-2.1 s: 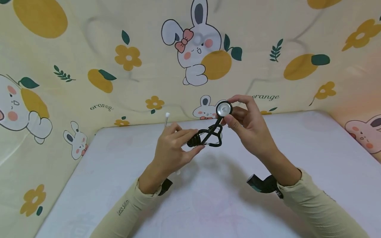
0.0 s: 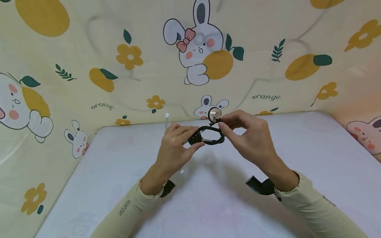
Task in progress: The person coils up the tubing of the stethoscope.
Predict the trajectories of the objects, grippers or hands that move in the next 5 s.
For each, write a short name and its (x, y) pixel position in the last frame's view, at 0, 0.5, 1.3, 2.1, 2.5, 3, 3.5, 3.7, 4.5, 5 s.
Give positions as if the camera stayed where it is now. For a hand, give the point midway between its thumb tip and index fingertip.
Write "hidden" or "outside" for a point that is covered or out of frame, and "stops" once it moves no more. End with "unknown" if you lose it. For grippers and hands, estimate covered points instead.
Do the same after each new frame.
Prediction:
black stethoscope: (203, 134) (197, 129) (204, 132) (204, 133) (198, 130) stops
left hand: (205, 136) (200, 130) (204, 134) (204, 134) (199, 131) (201, 133) (200, 134) stops
right hand: (223, 124) (215, 136) (220, 129) (221, 121) (219, 121) (224, 121) (221, 124) (221, 125) (234, 115) (233, 115)

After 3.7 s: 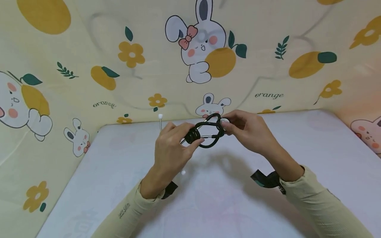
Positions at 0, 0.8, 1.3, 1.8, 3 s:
right hand: (224, 123) (236, 113) (235, 113) (232, 113) (220, 132)

